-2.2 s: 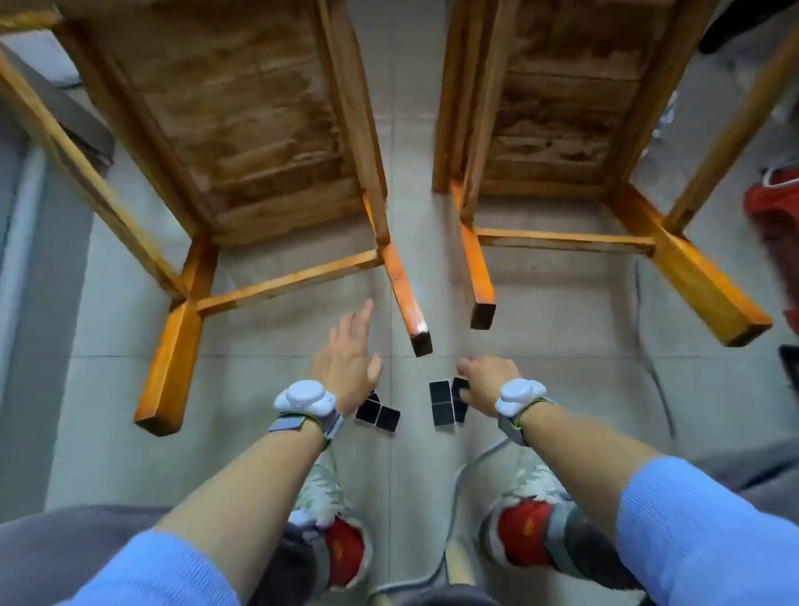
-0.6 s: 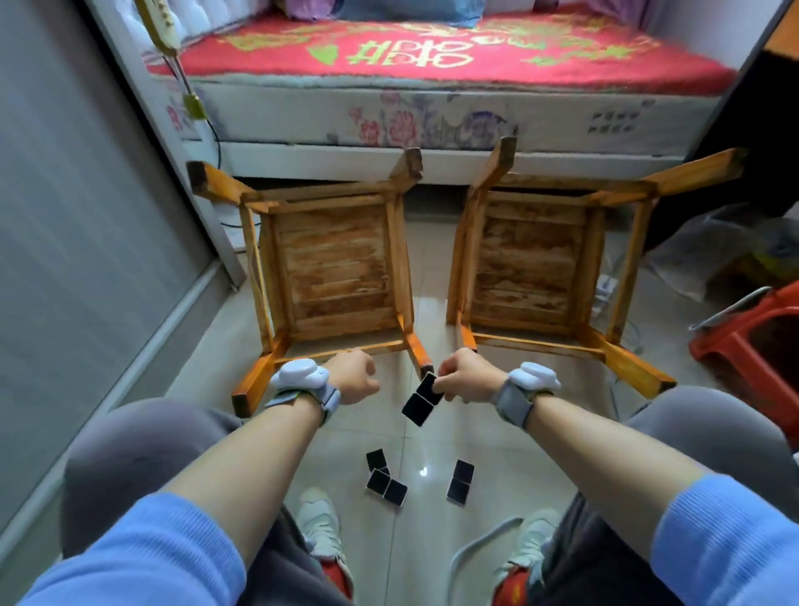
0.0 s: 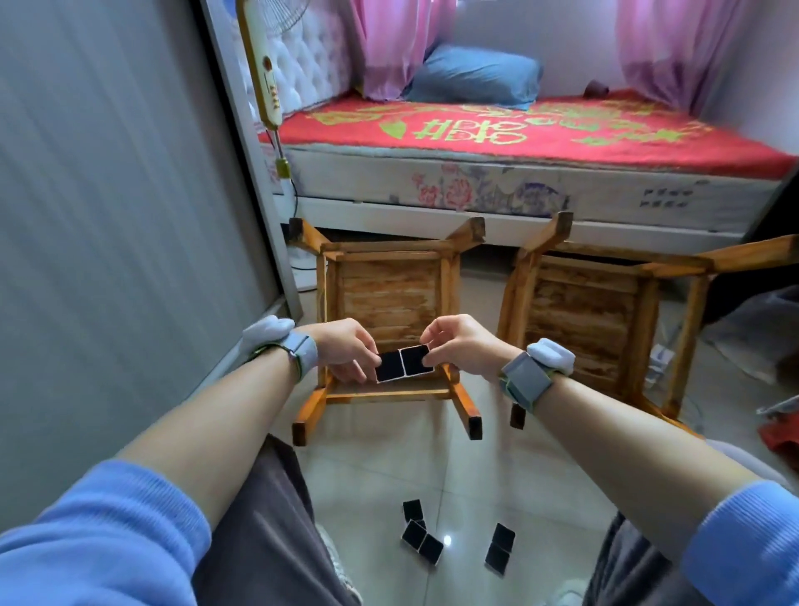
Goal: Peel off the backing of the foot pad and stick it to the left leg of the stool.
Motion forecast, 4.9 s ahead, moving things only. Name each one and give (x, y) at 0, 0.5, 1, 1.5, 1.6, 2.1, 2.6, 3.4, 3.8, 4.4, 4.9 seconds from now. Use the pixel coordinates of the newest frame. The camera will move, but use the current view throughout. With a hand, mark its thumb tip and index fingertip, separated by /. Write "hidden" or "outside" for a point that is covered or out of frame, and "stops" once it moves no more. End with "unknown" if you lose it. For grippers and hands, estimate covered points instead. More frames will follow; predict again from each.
black square foot pad: (416, 360) (372, 347) (337, 332) (307, 245) (295, 232) stops
black square foot pad: (390, 366) (346, 342) (317, 326) (277, 302) (275, 301) (281, 299) (276, 301) (284, 302) (303, 302) (324, 340) (303, 359)
white backing paper: hidden hidden (336, 328) (294, 302) (292, 301) (296, 299) (291, 301) (305, 293) (320, 283) (316, 319) (296, 343)
left hand: (381, 361)/(378, 368) (340, 334)/(340, 344) (307, 320)/(311, 329) (265, 297)/(271, 304) (261, 298)/(269, 304) (266, 294)/(273, 302) (263, 298)/(269, 304) (271, 301)/(271, 302) (292, 305)/(292, 307) (303, 316)/(303, 325) (282, 340)/(281, 344)
right hand: (424, 361)/(423, 346) (380, 352)/(372, 336) (339, 333)/(346, 327) (309, 233)/(318, 244) (300, 223)/(308, 234) (299, 218)/(306, 228) (287, 225)/(310, 236) (321, 281)/(328, 304) (314, 300)/(318, 305) (329, 328)/(329, 325) (310, 354)/(311, 351)

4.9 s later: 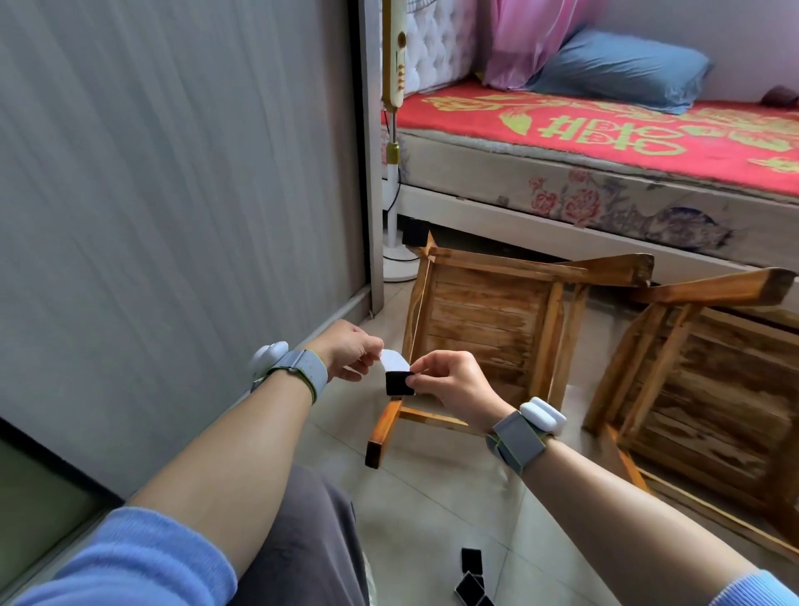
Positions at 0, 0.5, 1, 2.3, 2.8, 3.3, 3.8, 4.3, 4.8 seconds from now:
black square foot pad: (399, 384) (380, 424) (373, 455) stops
white backing paper: (393, 361) (344, 383) (346, 381) (387, 381) (469, 456) (455, 528) (465, 520) hidden hidden
black square foot pad: outside outside outside outside outside outside (490, 602) (511, 576) (527, 592)
black square foot pad: (469, 590) (469, 590) (469, 590) (469, 590) (469, 590) (469, 590) (473, 578) (496, 545) (509, 560)
left hand: (379, 354)/(377, 359) (336, 356)/(332, 358) (338, 353)/(333, 354) (382, 354)/(380, 358) (460, 428)/(459, 433) (441, 523)/(444, 516) (450, 521)/(451, 513) (489, 533)/(482, 539) (498, 546)/(494, 557)
right hand: (408, 379)/(409, 375) (385, 416)/(393, 424) (375, 446)/(385, 455) (406, 468)/(427, 453) (500, 557)/(511, 560) outside/(498, 595) (494, 605)/(502, 598) (517, 582)/(528, 579) (540, 594)/(539, 575)

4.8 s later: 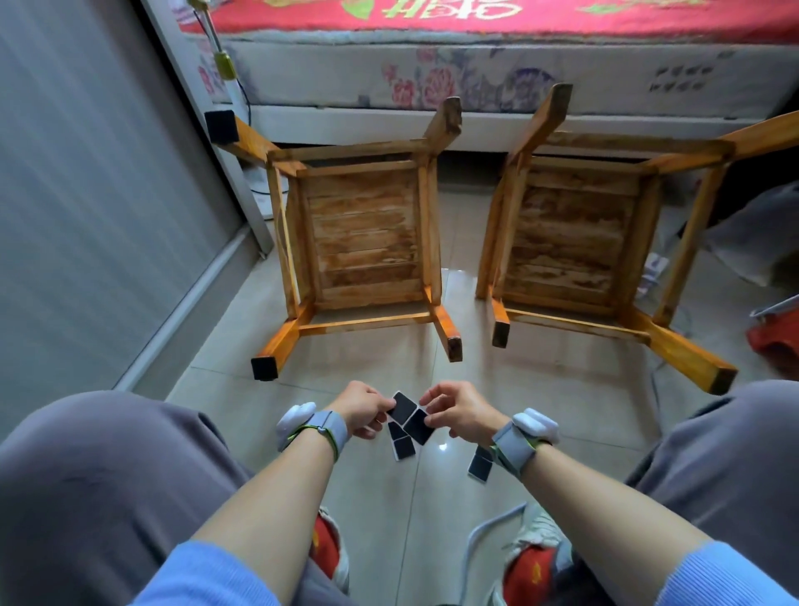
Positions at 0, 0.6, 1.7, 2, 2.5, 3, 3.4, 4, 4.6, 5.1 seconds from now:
black square foot pad: (419, 426) (430, 397) (454, 351) stops
black square foot pad: (402, 409) (393, 395) (391, 404) (392, 403) (390, 397) (389, 388) (393, 376) (414, 378) (418, 382) (429, 259)
white backing paper: hidden (410, 408) (408, 420) (408, 419) (407, 413) (411, 396) (416, 380) (431, 356) (404, 361) (396, 265)
left hand: (393, 402)/(388, 411) (382, 392)/(379, 398) (381, 399)/(379, 406) (382, 399)/(379, 406) (380, 395)/(379, 401) (378, 388)/(378, 387) (382, 374)/(382, 376) (403, 391)/(401, 392) (390, 355)/(391, 367) (376, 242)/(376, 255)
right hand: (429, 423)/(426, 409) (436, 388)/(438, 390) (460, 339)/(464, 342) (453, 341)/(465, 343) (447, 363)/(463, 363) (453, 357)/(462, 364) (414, 382)/(422, 394) (424, 373)/(429, 381) (421, 369)/(419, 361) (440, 244)/(436, 246)

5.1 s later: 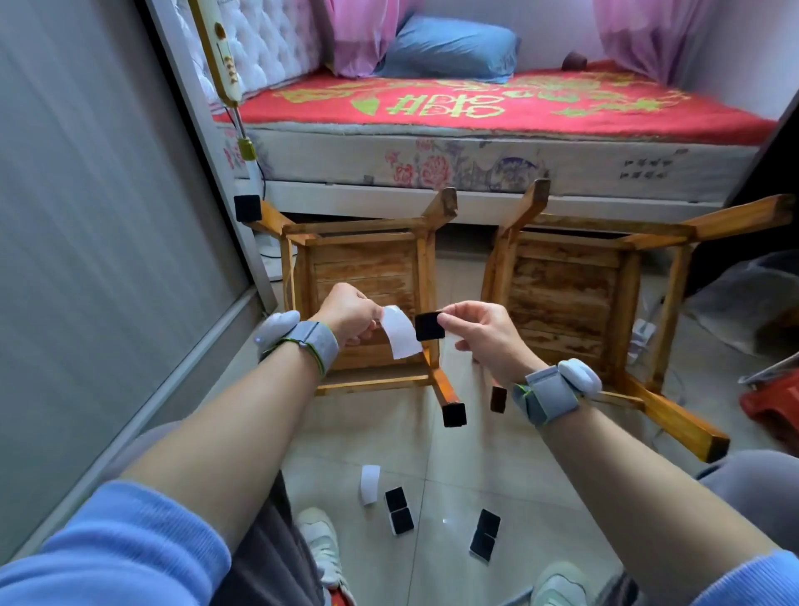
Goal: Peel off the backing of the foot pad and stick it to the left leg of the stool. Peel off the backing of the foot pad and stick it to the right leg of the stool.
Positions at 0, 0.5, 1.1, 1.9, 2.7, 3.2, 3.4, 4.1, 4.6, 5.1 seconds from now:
black square foot pad: (429, 326) (458, 213) (451, 203) stops
white backing paper: (399, 331) (403, 295) (405, 294) (394, 297) (353, 411) (354, 475) (357, 484) (373, 470) (377, 483) (383, 501)
black square foot pad: (396, 499) (396, 499) (396, 499) (396, 499) (396, 499) (396, 499) (396, 499) (407, 498) (436, 462) (465, 483)
black square foot pad: (401, 521) (401, 521) (401, 521) (401, 521) (401, 521) (401, 521) (401, 521) (404, 515) (415, 474) (443, 467)
left hand: (381, 310)/(381, 321) (398, 267)/(392, 278) (400, 269)/(396, 277) (391, 272)/(386, 281) (353, 388)/(352, 392) (341, 460)/(343, 460) (342, 471)/(342, 471) (365, 465)/(360, 461) (406, 475)/(403, 479) (431, 458)/(434, 464)
right hand: (440, 313)/(436, 315) (462, 193)/(465, 203) (453, 184)/(455, 193) (440, 208)/(456, 213) (404, 390)/(415, 398) (407, 499)/(409, 502) (410, 497)/(406, 488) (412, 498)/(412, 495) (445, 463)/(437, 447) (469, 483)/(465, 465)

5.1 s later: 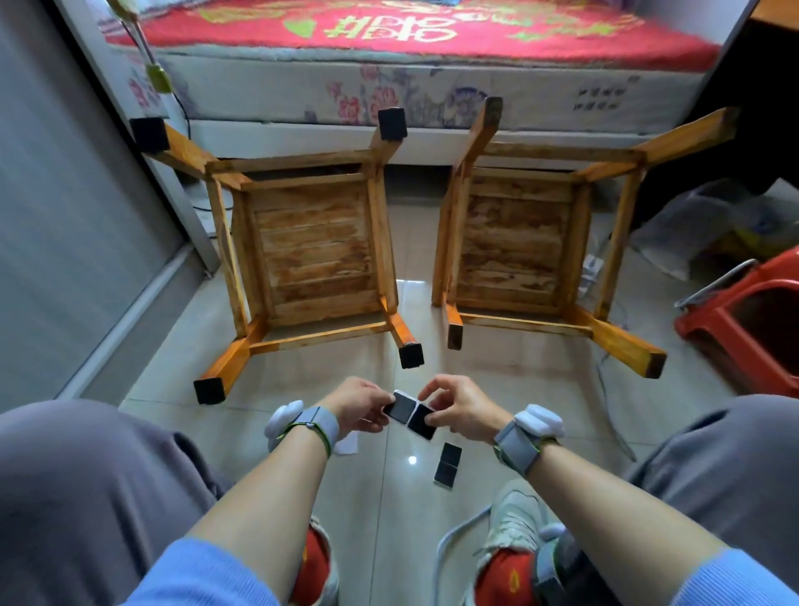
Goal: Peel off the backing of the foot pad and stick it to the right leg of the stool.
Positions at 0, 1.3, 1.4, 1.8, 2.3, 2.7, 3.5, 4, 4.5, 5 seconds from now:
black square foot pad: (423, 420) (453, 336) stops
black square foot pad: (401, 407) (394, 402) (395, 402) (391, 406) (394, 403) (399, 397) (427, 385) (443, 385) (458, 347) (490, 216)
white backing paper: hidden (418, 409) (419, 409) (415, 413) (416, 409) (424, 399) (442, 363) (430, 361) (453, 320) (457, 205)
left hand: (389, 400)/(392, 406) (383, 397)/(384, 401) (384, 398)/(385, 402) (379, 402)/(380, 405) (382, 400)/(381, 403) (386, 397)/(386, 393) (410, 389)/(407, 396) (409, 334)/(415, 359) (435, 312)/(433, 316) (437, 199)/(439, 210)
right hand: (427, 419)/(423, 403) (462, 327)/(461, 332) (459, 327)/(461, 332) (447, 327)/(462, 335) (446, 343)/(463, 346) (453, 348)/(466, 363) (437, 382)/(441, 387) (442, 369)/(449, 359) (466, 341)/(468, 335) (512, 209)/(512, 210)

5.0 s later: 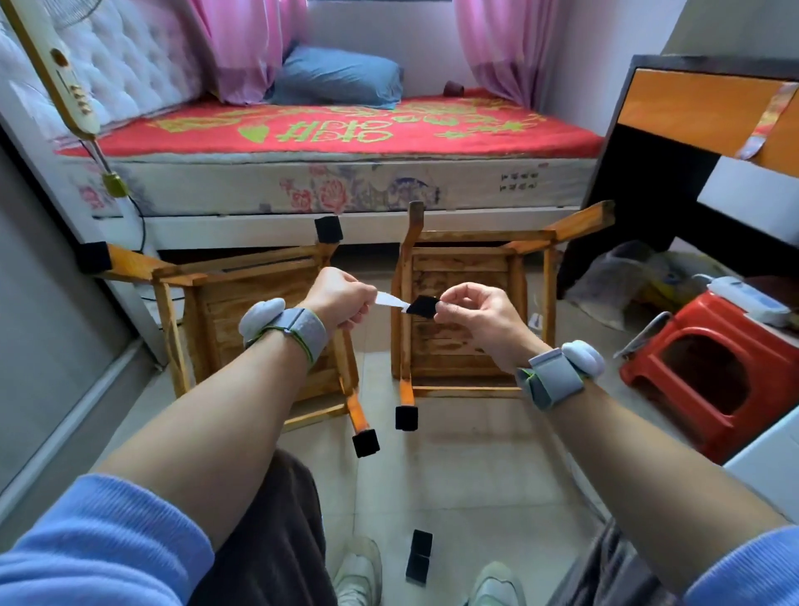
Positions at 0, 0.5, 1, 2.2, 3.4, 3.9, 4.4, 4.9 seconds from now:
black square foot pad: (423, 306) (424, 227) (415, 214) stops
white backing paper: (391, 300) (396, 308) (388, 307) (386, 317) (388, 529) (370, 500) (360, 497) hidden
strip of two black foot pads: (419, 557) (419, 557) (419, 557) (419, 557) (419, 557) (414, 561) (421, 521) (485, 493)
left hand: (372, 295)/(375, 305) (387, 281)/(385, 290) (385, 282)/(380, 292) (380, 293)/(376, 301) (373, 509)/(369, 519) (365, 511)/(367, 523) (397, 509)/(392, 513) (466, 484)/(468, 495)
right hand: (437, 304)/(437, 303) (428, 216)/(431, 217) (419, 202)/(421, 206) (412, 220)/(425, 235) (434, 532)/(442, 535) (414, 556)/(420, 531) (427, 518)/(437, 517) (497, 501)/(497, 479)

